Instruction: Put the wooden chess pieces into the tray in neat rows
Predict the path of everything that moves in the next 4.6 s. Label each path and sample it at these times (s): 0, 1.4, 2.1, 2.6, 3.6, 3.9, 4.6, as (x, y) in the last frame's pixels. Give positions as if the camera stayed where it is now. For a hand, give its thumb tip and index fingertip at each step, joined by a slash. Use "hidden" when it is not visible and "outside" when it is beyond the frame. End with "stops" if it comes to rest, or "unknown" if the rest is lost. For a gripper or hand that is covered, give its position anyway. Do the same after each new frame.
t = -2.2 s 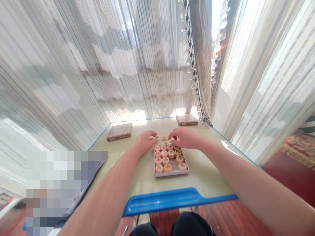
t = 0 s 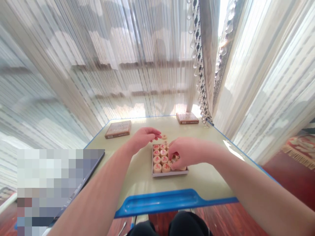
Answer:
round wooden chess piece: hidden hidden hidden hidden (152, 141) (163, 139) (169, 148)
left hand: (154, 138)/(161, 134) (154, 139)/(162, 136) (150, 138)/(156, 138) (152, 140)/(156, 137) (155, 143)/(153, 133) (165, 147)/(158, 131) (170, 154)/(170, 147)
right hand: (174, 166)/(172, 163) (176, 162)/(179, 162) (175, 161)/(178, 162) (168, 142)/(174, 144) (176, 146)/(172, 141) (173, 148)/(168, 140) (175, 152)/(171, 150)

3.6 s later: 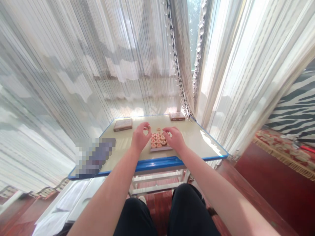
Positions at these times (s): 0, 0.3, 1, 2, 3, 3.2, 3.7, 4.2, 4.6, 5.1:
round wooden chess piece: (149, 130) (156, 128) (160, 133) (162, 136) (163, 140) stops
left hand: (151, 131)/(149, 125) (157, 132)/(153, 123) (160, 135)/(161, 133) (158, 133)/(157, 131) (147, 129)/(148, 134) (148, 130)/(148, 136) (149, 131)/(148, 136) (149, 131)/(148, 136) (150, 132)/(152, 133) (151, 134)/(153, 132)
right hand: (165, 132)/(162, 130) (163, 133)/(160, 129) (163, 134)/(161, 134) (164, 137)/(164, 135) (165, 142)/(163, 140) (164, 143)/(163, 144) (164, 143)/(163, 141) (163, 143)/(162, 142) (170, 136)/(167, 136) (170, 136)/(168, 136)

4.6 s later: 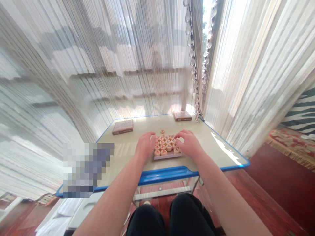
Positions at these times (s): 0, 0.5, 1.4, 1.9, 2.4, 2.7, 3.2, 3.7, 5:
left hand: (154, 136)/(156, 136) (155, 137)/(157, 135) (155, 137)/(157, 136) (154, 136)/(156, 135) (154, 137)/(157, 136) (152, 137)/(156, 136) (157, 139)/(159, 138) (162, 143)/(163, 142) (163, 140)/(163, 139)

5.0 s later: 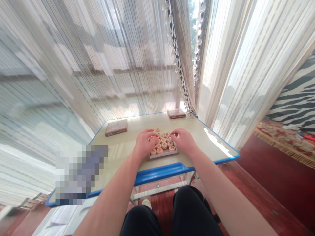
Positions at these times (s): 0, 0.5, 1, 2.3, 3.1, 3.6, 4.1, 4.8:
round wooden chess piece: (157, 130) (157, 130) (157, 130) (168, 129) (170, 125) (166, 149) (166, 149) (166, 152)
left hand: (157, 139)/(158, 138) (158, 144)/(158, 145) (148, 135)/(149, 135) (143, 135)/(145, 137) (150, 133)/(152, 131) (150, 133)/(152, 134) (153, 136)/(152, 135) (155, 140)/(152, 134)
right hand: (172, 136)/(170, 136) (174, 134)/(171, 135) (172, 134)/(169, 131) (168, 131)/(166, 131) (170, 127)/(168, 127) (165, 154)/(163, 149) (166, 153)/(165, 149) (167, 153)/(166, 154)

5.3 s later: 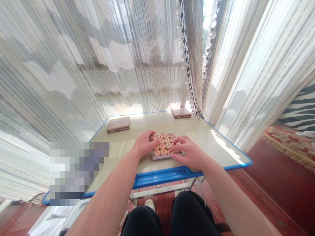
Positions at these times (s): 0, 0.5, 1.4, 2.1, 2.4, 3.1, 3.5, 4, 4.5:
round wooden chess piece: hidden hidden (175, 129) (179, 130) (178, 128) (171, 150) stops
left hand: (159, 140)/(155, 133) (152, 128)/(156, 136) (152, 128)/(157, 137) (153, 129)/(156, 137) (153, 129)/(156, 137) (154, 130)/(156, 137) (153, 129)/(156, 137) (153, 130)/(155, 136) (150, 133)/(154, 133)
right hand: (173, 155)/(170, 154) (176, 133)/(168, 135) (175, 129)/(173, 131) (177, 135)/(175, 132) (175, 133)/(176, 132) (171, 154)/(171, 150) (171, 154)/(171, 150) (172, 156)/(170, 138) (173, 158)/(173, 133)

